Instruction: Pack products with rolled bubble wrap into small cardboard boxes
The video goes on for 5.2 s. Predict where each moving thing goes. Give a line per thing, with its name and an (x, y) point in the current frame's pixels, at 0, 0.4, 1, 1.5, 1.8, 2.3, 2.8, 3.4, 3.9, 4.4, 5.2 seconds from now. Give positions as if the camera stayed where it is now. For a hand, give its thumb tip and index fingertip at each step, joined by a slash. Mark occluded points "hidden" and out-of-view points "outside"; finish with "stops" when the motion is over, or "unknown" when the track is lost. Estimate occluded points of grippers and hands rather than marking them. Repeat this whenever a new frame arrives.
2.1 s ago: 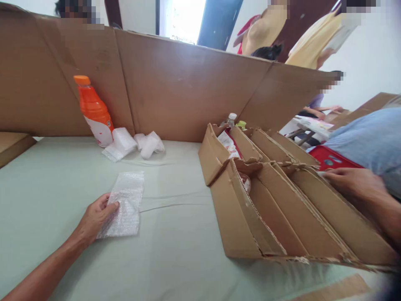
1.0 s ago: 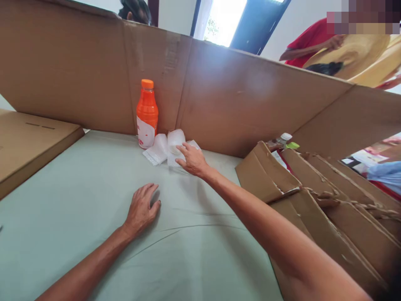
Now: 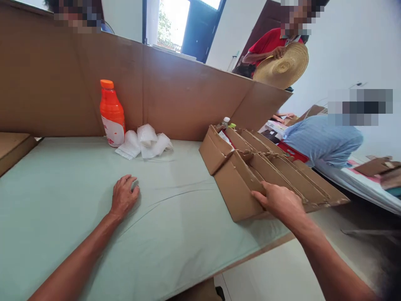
small cardboard box with red snack packets: (243, 186) (210, 203) (152, 198) (114, 201) (112, 199) (110, 197) (117, 190) (129, 174) stops
bubble wrap strip: (148, 140) (148, 140) (148, 140) (148, 140) (147, 138) (185, 163) (187, 177) (181, 169) (185, 184) (175, 259) (176, 241)
left hand: (136, 186)/(137, 179) (119, 203)/(114, 187) (119, 235)/(106, 217) (91, 226)/(68, 221) unknown
right hand: (254, 191)/(259, 191) (230, 224)/(219, 230) (181, 220)/(174, 211) (170, 172)/(160, 168) (156, 138)/(151, 140) (204, 183)/(200, 177) (166, 218)/(163, 193) (182, 177)/(182, 165) (191, 194)/(184, 191) (187, 200)/(178, 192) (165, 129)/(166, 131)

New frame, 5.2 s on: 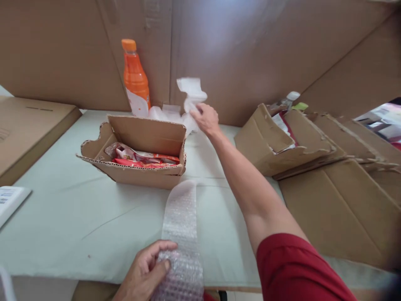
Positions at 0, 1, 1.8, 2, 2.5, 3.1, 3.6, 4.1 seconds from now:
bubble wrap strip: (180, 242) (176, 268) (172, 236) (167, 244) (165, 253) (155, 266) (207, 211) (139, 148)
bubble wrap strip: (191, 99) (188, 119) stops
left hand: (171, 256)/(175, 247) (150, 246)/(167, 250) (157, 283)/(172, 265) (154, 272)/(164, 259) (150, 268)/(158, 249) (153, 268)/(145, 227) (112, 186)/(99, 161) (109, 179)/(117, 174)
right hand: (191, 108)/(193, 111) (204, 281)/(192, 257) (186, 269)/(175, 266) (193, 276)/(187, 266) (182, 280)/(175, 261) (169, 273)/(175, 237) (210, 216)/(213, 218) (151, 148)/(149, 154)

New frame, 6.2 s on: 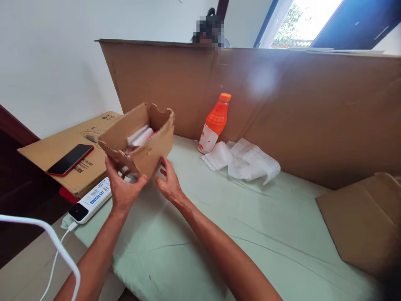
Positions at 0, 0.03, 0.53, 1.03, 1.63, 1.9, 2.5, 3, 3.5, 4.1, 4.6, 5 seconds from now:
small cardboard box with red snack packets: (139, 140) (136, 137) (137, 119) (138, 117) (153, 125) stops
small cardboard box with white and blue snack packets: (363, 222) (363, 222) (363, 222) (363, 222) (363, 222) (363, 222) (358, 262) (315, 291) (206, 193) (203, 192) (208, 193) (210, 191)
bubble wrap strip: (139, 136) (135, 132) (133, 111) hidden hidden hidden hidden hidden hidden hidden hidden hidden
bubble wrap strip: (254, 163) (254, 163) (254, 163) (254, 163) (254, 163) (254, 163) (254, 163) (254, 163) (254, 163) (254, 163) (283, 175) (282, 299)
left hand: (146, 175)/(111, 153) (143, 170)/(107, 149) (139, 136)/(116, 123) (141, 146)/(128, 134) (186, 216)/(183, 202) outside outside/(228, 268) outside/(237, 261) (196, 213)/(184, 200) (194, 214)/(181, 204) (194, 214)/(178, 197) (193, 215)/(179, 198)
right hand: (155, 181)/(160, 158) (152, 179)/(155, 157) (159, 194)/(153, 190) (159, 193)/(153, 185) outside/(168, 292) (339, 264)/(336, 244) outside outside (260, 227)/(248, 218) (284, 192)/(277, 182) (301, 188)/(295, 188) (282, 278)/(271, 264)

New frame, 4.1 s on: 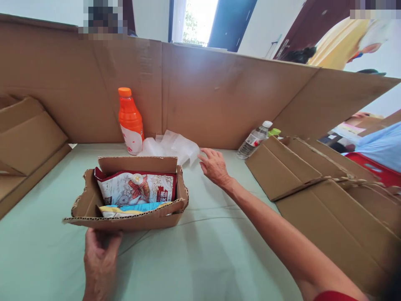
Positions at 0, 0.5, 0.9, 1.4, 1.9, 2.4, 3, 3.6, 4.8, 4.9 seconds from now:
small cardboard box with white and blue snack packets: (133, 196) (136, 194) (133, 192) (135, 180) (136, 183) stops
bubble wrap strip: (185, 150) (194, 151) (203, 252) (201, 257) (199, 238) (190, 280) (185, 276) (188, 277) (179, 280) (177, 284)
left hand: (121, 227)/(107, 222) (120, 226)/(102, 217) (117, 229)/(101, 217) (121, 224)/(100, 206) (147, 250)/(147, 231) outside outside outside outside/(176, 289) outside
right hand: (200, 164)/(194, 157) (202, 158)/(201, 158) (198, 238)/(192, 231) (180, 203)/(175, 187) (210, 199)/(209, 189) (190, 214)/(184, 206) outside outside outside outside

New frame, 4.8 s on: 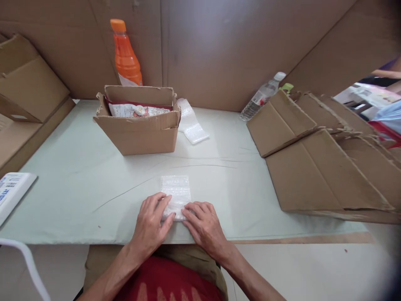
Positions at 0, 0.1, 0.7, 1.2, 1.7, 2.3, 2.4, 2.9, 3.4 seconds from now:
small cardboard box with white and blue snack packets: (140, 120) (140, 120) (140, 120) (140, 120) (137, 127) (139, 130) (143, 132) (150, 145) outside
bubble wrap strip: (176, 197) (175, 199) (166, 199) (180, 182) (134, 122) (136, 133) (136, 133) (142, 147) hidden
left hand: (169, 212)/(173, 199) (166, 219)/(174, 204) (156, 207)/(148, 188) (156, 179)/(151, 155) (110, 145)/(122, 139) (109, 161)/(94, 144) (115, 158)/(104, 145) (135, 187)/(92, 158) (4, 165)/outside
right hand: (188, 220)/(182, 214) (186, 217)/(179, 212) (177, 207)/(171, 204) (181, 183)/(182, 188) (145, 118)/(147, 122) (186, 118)/(187, 117) (176, 140)/(177, 137) (169, 151)/(172, 144) (86, 142)/(87, 116)

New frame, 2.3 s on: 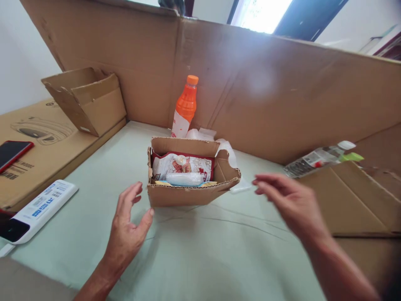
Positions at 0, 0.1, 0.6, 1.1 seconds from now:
small cardboard box with white and blue snack packets: (188, 176) (188, 175) (192, 192) (59, 143)
bubble wrap strip: (185, 178) (185, 178) (187, 195) hidden
left hand: (150, 204)/(142, 181) (155, 199)/(147, 180) (168, 242)/(135, 196) (60, 190)/outside
right hand: (247, 180)/(244, 176) (225, 196)/(223, 189) (213, 204)/(212, 192) (134, 176)/(142, 150)

